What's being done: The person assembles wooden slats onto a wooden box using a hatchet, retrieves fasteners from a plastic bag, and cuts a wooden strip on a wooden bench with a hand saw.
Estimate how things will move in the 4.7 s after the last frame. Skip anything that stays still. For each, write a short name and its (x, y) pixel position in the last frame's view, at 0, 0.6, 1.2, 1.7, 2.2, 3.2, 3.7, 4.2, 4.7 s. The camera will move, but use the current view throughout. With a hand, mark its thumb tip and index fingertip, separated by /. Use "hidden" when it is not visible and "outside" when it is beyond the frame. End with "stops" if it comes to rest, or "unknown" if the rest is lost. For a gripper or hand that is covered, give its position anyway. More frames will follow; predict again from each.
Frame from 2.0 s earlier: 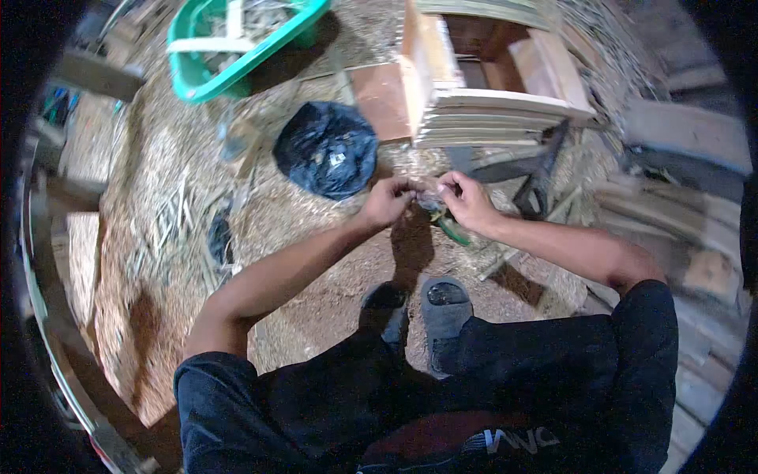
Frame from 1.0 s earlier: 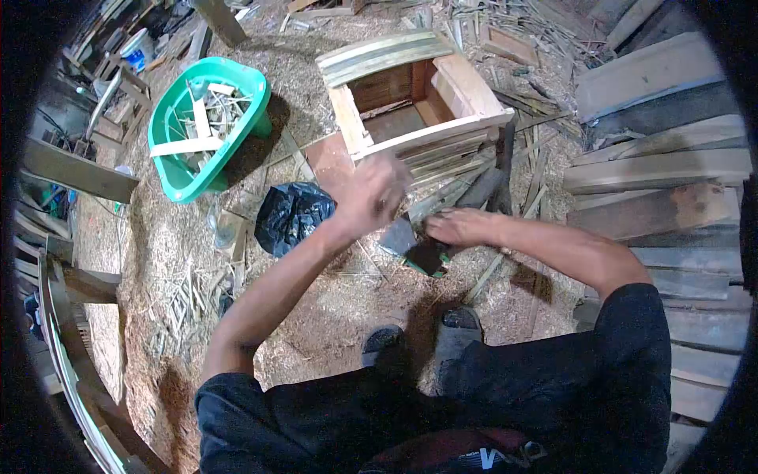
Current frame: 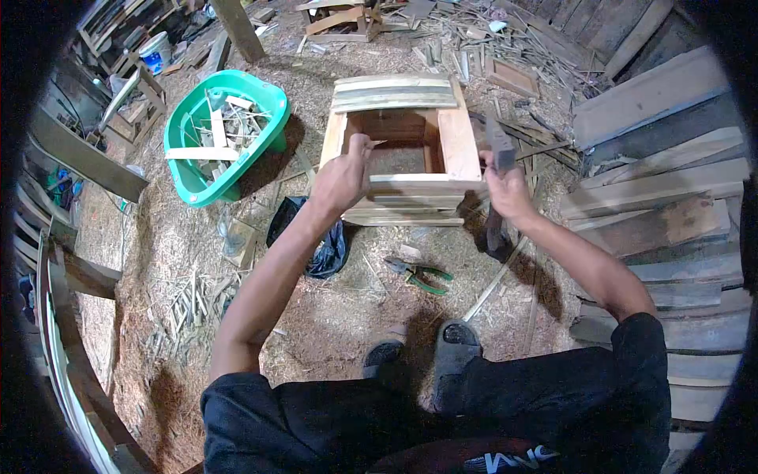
hatchet with dark wooden handle: (499, 172) (511, 165) (491, 162) (486, 163) (487, 162) (487, 164) (495, 159) (499, 130) (498, 83)
small nails: (378, 142) (434, 87) (443, 96) (451, 104) (449, 104) (451, 101) (450, 99) stops
left hand: (368, 155)/(361, 143) (435, 88)/(432, 83) (445, 93)/(443, 94) (446, 97)/(443, 95) (446, 98)/(443, 93) (449, 100)/(449, 94) (448, 102)/(446, 97) (447, 103)/(442, 98) (445, 101)/(440, 98)
right hand: (489, 168)/(484, 163) (490, 127)/(497, 135) (461, 132)/(471, 144) (460, 132)/(466, 138) (461, 135)/(470, 142) (460, 136)/(468, 146) (466, 130)/(477, 141) (473, 95)/(482, 104) (477, 91)/(481, 71)

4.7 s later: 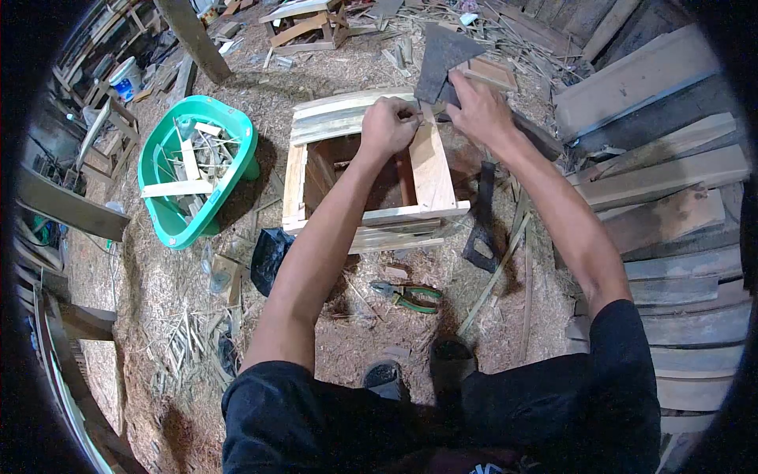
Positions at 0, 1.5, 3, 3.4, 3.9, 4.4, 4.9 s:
hatchet with dark wooden handle: (474, 95) (492, 99) (449, 119) (457, 114) (457, 110) (456, 110) (452, 123)
left hand: (417, 118)/(411, 113) (416, 126)/(414, 119) (415, 146)/(414, 118) stops
right hand: (451, 105)/(454, 81) (459, 104)/(472, 67) (459, 142)/(447, 97) (464, 134)/(452, 88) (466, 128)/(452, 84) (462, 134)/(454, 89) (458, 140)/(448, 97)

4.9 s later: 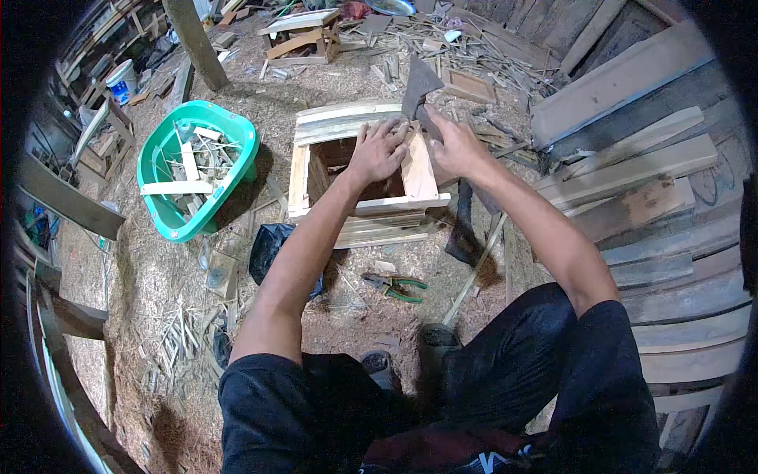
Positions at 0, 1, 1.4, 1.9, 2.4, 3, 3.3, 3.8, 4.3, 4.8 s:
hatchet with dark wooden handle: (435, 127) (433, 123) (430, 124) (441, 106) (440, 107) (434, 124) (434, 120) (432, 125) (439, 115) (436, 111)
right hand: (439, 140)/(431, 106) (439, 134)/(429, 98) (438, 135)/(429, 102) (439, 120)/(435, 84) (438, 122)/(432, 85) (437, 136)/(429, 101) (438, 131)/(429, 95) (437, 141)/(429, 106) (441, 133)/(445, 109) (434, 124)/(439, 104)

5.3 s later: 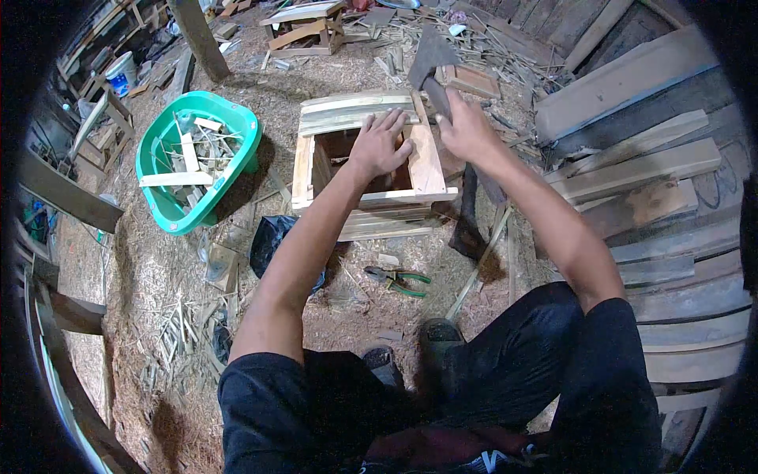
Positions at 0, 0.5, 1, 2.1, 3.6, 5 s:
hatchet with dark wooden handle: (445, 104) (437, 124) (441, 119) (442, 120) (448, 100) (460, 140)
right hand: (443, 119)/(448, 99) (443, 134)/(445, 115) (443, 134)/(447, 113) (444, 130)/(447, 109) (446, 114)/(451, 92) (447, 142)/(455, 137)

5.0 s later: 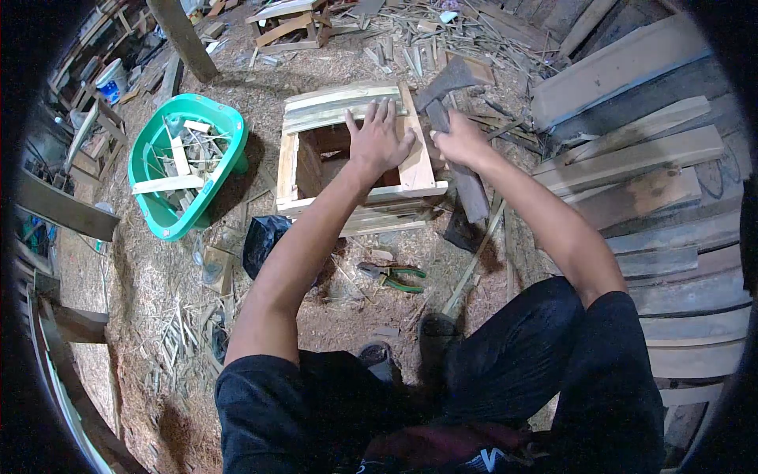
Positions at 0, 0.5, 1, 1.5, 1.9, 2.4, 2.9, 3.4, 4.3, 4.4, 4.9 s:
hatchet with dark wooden handle: (449, 130) (437, 132) (437, 130) (439, 130) (440, 130) (445, 128) (435, 108) (427, 103) (424, 108) (425, 113) (428, 105)
left hand: (411, 132)/(389, 101) (410, 132)/(389, 102) (399, 125)/(393, 103) (389, 116)/(395, 106) stops
right hand: (436, 133)/(444, 128) (426, 137)/(438, 126) (432, 140)/(439, 124) (435, 142)/(443, 125) (435, 142)/(443, 124) (432, 136)/(436, 119) (427, 116)/(432, 96) (424, 117)/(429, 95) (425, 122)/(427, 100) (425, 125)/(428, 103) (427, 118)/(431, 95)

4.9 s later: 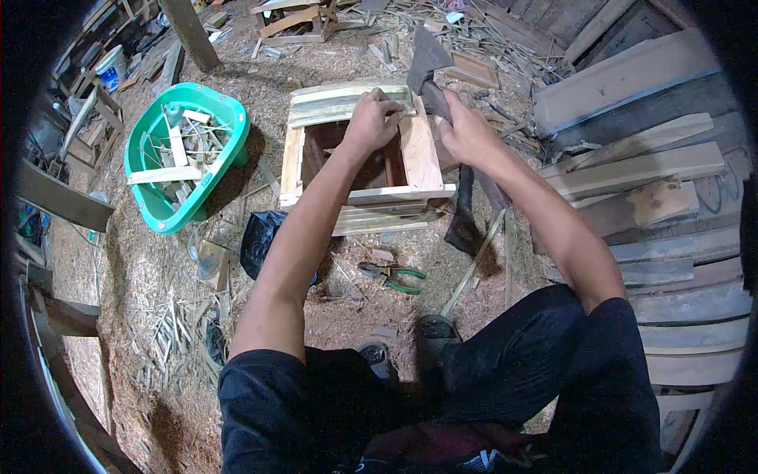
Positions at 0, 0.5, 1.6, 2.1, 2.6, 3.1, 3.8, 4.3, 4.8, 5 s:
hatchet with dark wooden handle: (442, 107) (444, 95) (440, 108) (446, 90) (445, 120) (445, 116) (440, 121) (451, 102) (445, 118) (442, 117)
right hand: (440, 121)/(444, 97) (439, 109)/(444, 89) (437, 121)/(439, 100) (438, 104)/(446, 81) (445, 129)/(446, 107) (444, 126)/(445, 107) (436, 134)/(438, 112) (441, 111)/(449, 89) (443, 135)/(447, 119) (440, 126)/(447, 109)

